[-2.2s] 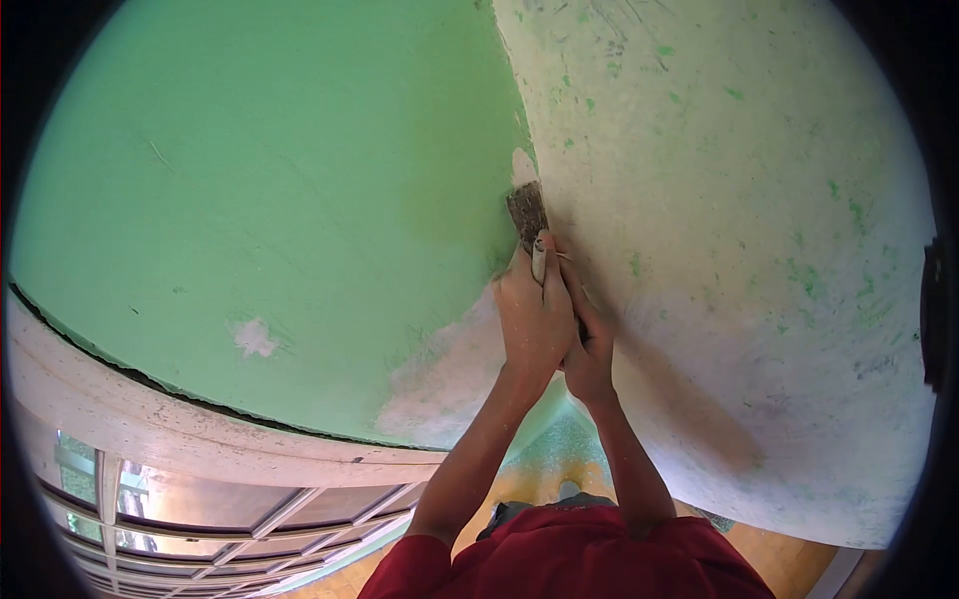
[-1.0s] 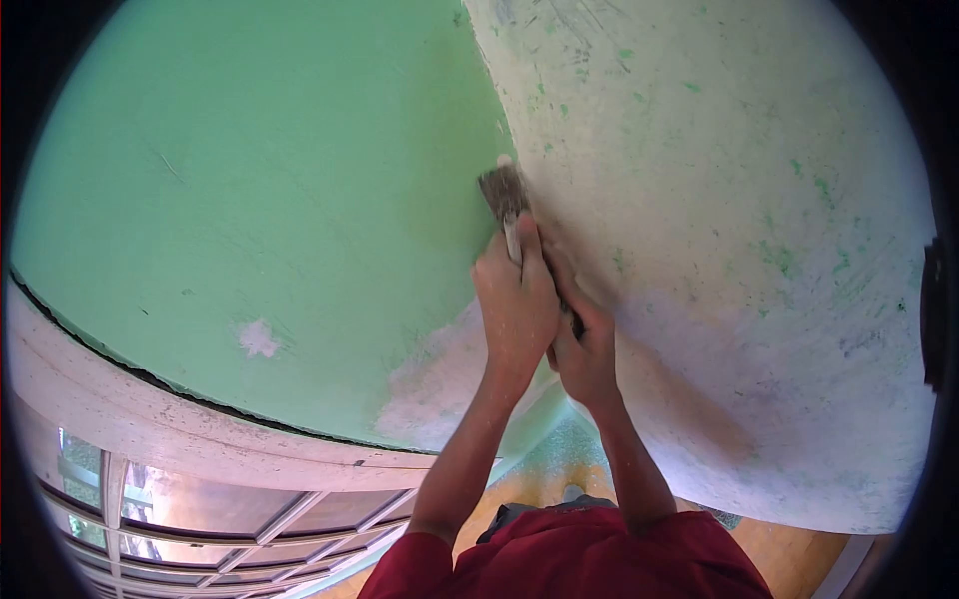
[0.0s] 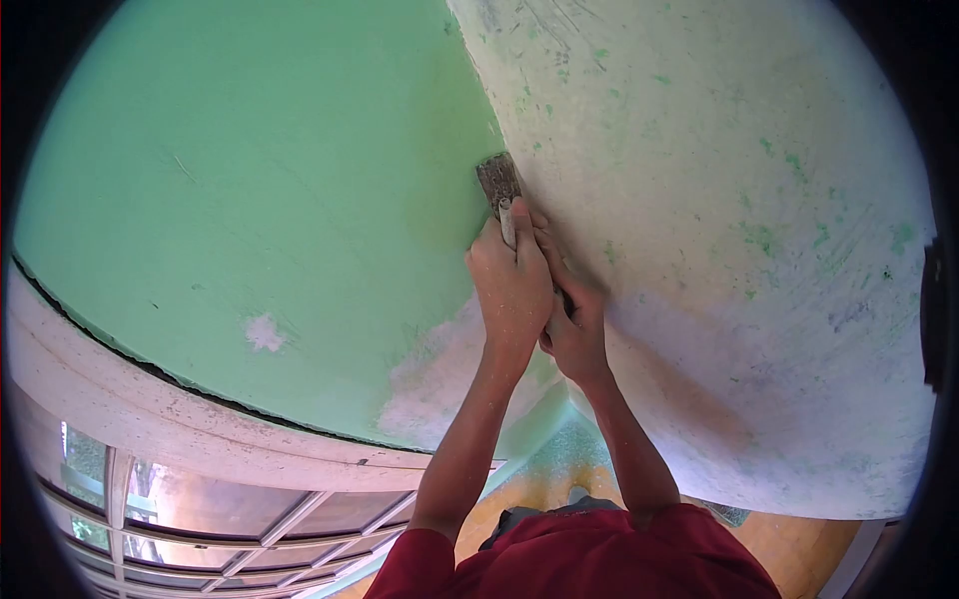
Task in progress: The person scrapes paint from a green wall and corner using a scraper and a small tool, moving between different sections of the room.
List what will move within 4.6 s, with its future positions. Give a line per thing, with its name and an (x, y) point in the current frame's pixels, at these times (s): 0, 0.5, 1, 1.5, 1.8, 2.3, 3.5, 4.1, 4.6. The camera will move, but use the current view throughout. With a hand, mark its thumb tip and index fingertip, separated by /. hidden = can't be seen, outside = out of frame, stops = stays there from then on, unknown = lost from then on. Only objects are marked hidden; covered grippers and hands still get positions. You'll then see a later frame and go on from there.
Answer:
paint scraper with dark green handle: (523, 235) (522, 233) (517, 242) (509, 261) (496, 274) (503, 288) (474, 287) (508, 245) (479, 253)
small folded whitish sandpaper tool: (506, 223) (509, 223) (502, 236) (482, 238) (477, 216) (484, 215) (480, 177) (416, 289) (370, 408)
left hand: (520, 211)/(535, 240) (515, 204)/(531, 229) (515, 212)/(531, 238) (495, 221)/(515, 234) (484, 207)/(492, 230) (490, 215)/(496, 237) (482, 179)/(465, 209) (426, 282)/(461, 257) (373, 394)/(408, 367)
right hand: (539, 289)/(533, 234) (541, 286)/(533, 229) (536, 298)/(531, 242) (526, 319)/(524, 246) (507, 321)/(502, 244) (524, 312)/(506, 256) (497, 281)/(488, 214) (472, 266)/(498, 173) (430, 262)/(456, 211)

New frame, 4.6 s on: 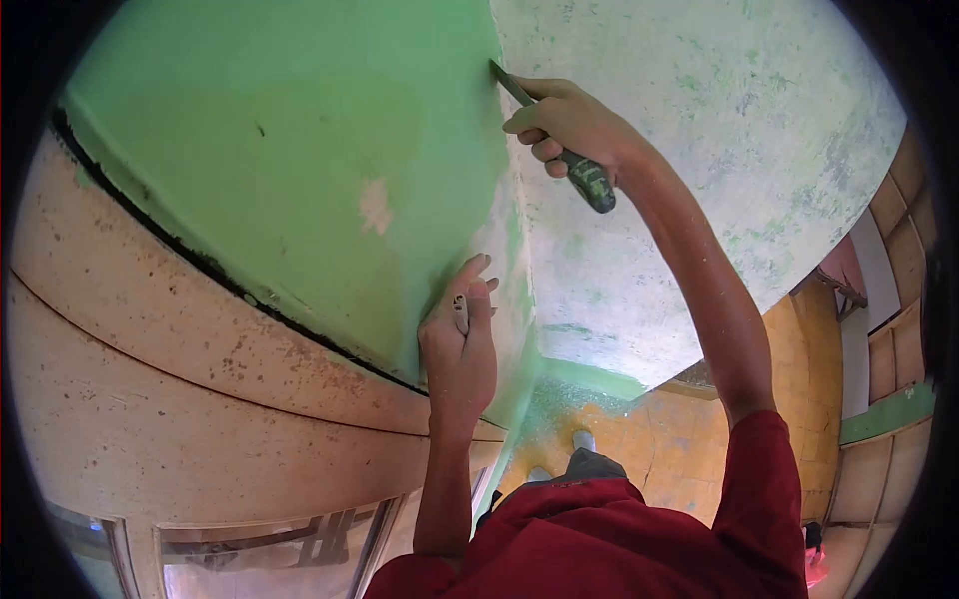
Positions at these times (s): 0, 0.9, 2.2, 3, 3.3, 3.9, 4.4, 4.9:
paint scraper with dark green handle: (542, 120) (533, 135) (556, 360) (501, 122) (508, 115) (516, 101) (522, 101) (513, 82)
small folded whitish sandpaper tool: (460, 313) (458, 320) hidden (610, 320) (601, 334) (610, 328) (609, 317) (602, 225)
left hand: (474, 278)/(479, 260) (473, 296)/(466, 268) (558, 362)/(552, 359) (518, 118)/(489, 128) (524, 105)/(496, 123) (529, 98)/(498, 116) (537, 92)/(507, 108) (523, 75)/(509, 100)
right hand: (518, 125)/(503, 106) (505, 139)/(494, 117) (553, 359)/(540, 342) (605, 326)/(601, 330) (594, 340)/(591, 343) (603, 335)/(597, 338) (603, 323)/(593, 322) (606, 237)/(586, 217)

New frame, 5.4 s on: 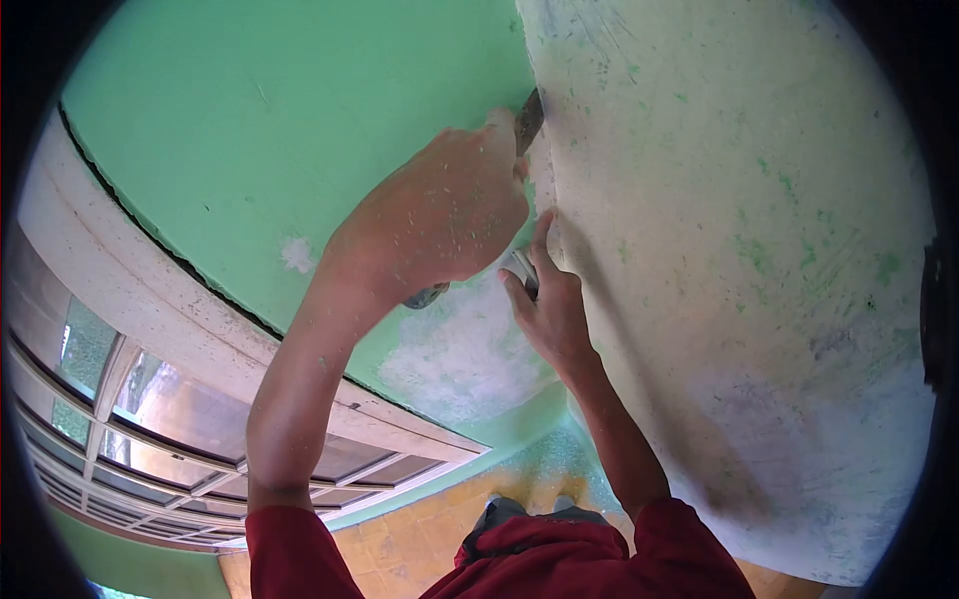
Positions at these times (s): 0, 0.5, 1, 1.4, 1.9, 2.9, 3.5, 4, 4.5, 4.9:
paint scraper with dark green handle: (494, 172) (475, 158) (491, 196) (461, 221) (496, 202) (489, 198) (470, 199) (488, 182) (472, 184) (476, 159)
small folded whitish sandpaper tool: (526, 273) (534, 274) (526, 278) (570, 253) (526, 203) (559, 249) (509, 218) (559, 303) (556, 336) (559, 348)
left hand: (515, 154)/(487, 141) (491, 154)/(477, 158) (510, 193)/(493, 162) (475, 239)/(472, 186) (529, 320)/(471, 203) (509, 182)/(498, 159) (459, 234)/(430, 228) (484, 235)/(478, 225) (482, 222)/(441, 244) (480, 188)/(434, 215)
right hand: (508, 279)/(549, 214) (519, 277)/(555, 209) (516, 284)/(550, 215) (533, 251)/(555, 186) (503, 187)/(516, 136) (526, 234)/(549, 185) (491, 197)/(502, 134) (536, 288)/(554, 232) (538, 324)/(542, 275) (541, 336)/(542, 293)

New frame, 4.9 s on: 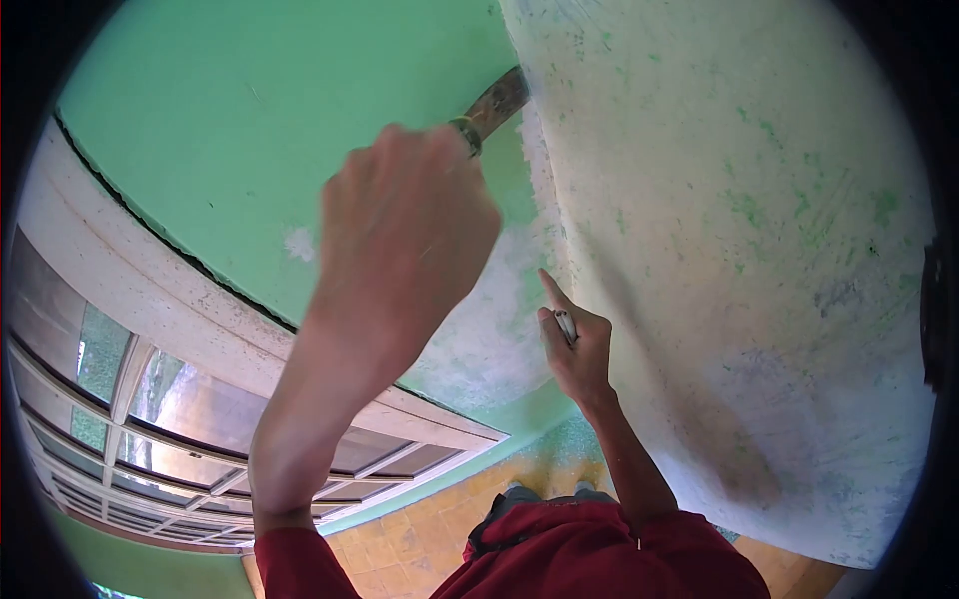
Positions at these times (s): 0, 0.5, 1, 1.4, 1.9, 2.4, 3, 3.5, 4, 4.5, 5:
paint scraper with dark green handle: (462, 138) (474, 157) (485, 246) (525, 201) (510, 187) (490, 173) (448, 201) (480, 398) (534, 362) (519, 309) (514, 295)
small folded whitish sandpaper tool: (565, 325) (551, 349) (549, 257) (541, 150) (509, 130) (498, 103) (470, 145) (446, 285) (435, 359) (434, 373) (436, 376)
left hand: (468, 165)/(425, 194) (460, 209)/(458, 220) (492, 280)/(469, 242) (452, 336)/(417, 257) (383, 322)/(389, 295) (379, 337)/(383, 315) (382, 333)/(387, 312) (474, 403)/(480, 388) (431, 365)/(437, 351) (441, 373)/(442, 359) (442, 377)/(443, 363)
right hand: (547, 314)/(545, 271) (533, 343)/(531, 299) (510, 236)/(494, 216) (486, 171)/(492, 149) (473, 152)/(490, 154) (457, 127)/(470, 129) (436, 149)/(445, 161) (469, 407)/(506, 364) (518, 345)/(557, 318) (509, 311)/(533, 241) (503, 300)/(519, 227)

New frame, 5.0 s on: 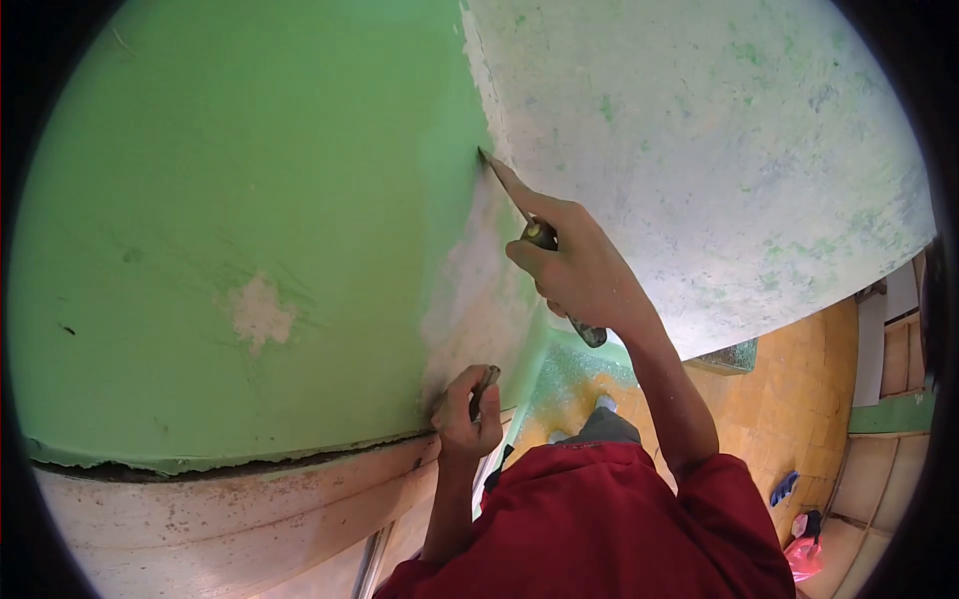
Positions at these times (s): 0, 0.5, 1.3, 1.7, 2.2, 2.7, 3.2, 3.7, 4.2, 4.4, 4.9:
paint scraper with dark green handle: (539, 234) (541, 188) (535, 187) (524, 161) (529, 157) (522, 136) (511, 94) (493, 65) (506, 85) (514, 91) (504, 84)
small folded whitish sandpaper tool: (484, 386) (491, 383) (491, 372) stops
left hand: (492, 382)/(480, 368) (497, 380)/(484, 367) (500, 369)/(475, 361) stops
right hand: (531, 245)/(499, 161) (517, 187)/(507, 133) (511, 195)/(485, 146) (506, 175)/(478, 123) (506, 166)/(477, 114) (493, 132)/(462, 77) (480, 79)/(455, 36) (471, 61)/(455, 17) (479, 66)/(463, 26) (483, 73)/(466, 30) (478, 75)/(457, 33)

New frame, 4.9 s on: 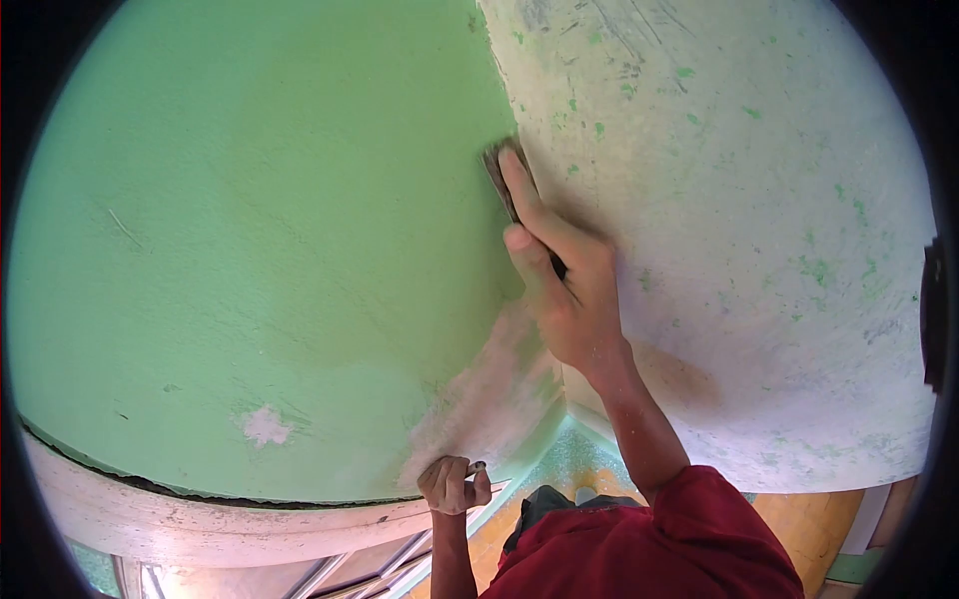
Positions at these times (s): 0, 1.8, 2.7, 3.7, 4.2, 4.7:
paint scraper with dark green handle: (541, 246) (545, 252) (537, 230) (544, 222) (597, 467) (634, 485)
right hand: (515, 233)/(510, 170) (514, 229)/(517, 168) (506, 220)/(503, 153) (512, 204)/(503, 140) (589, 474)/(577, 446) (618, 493)/(614, 475)

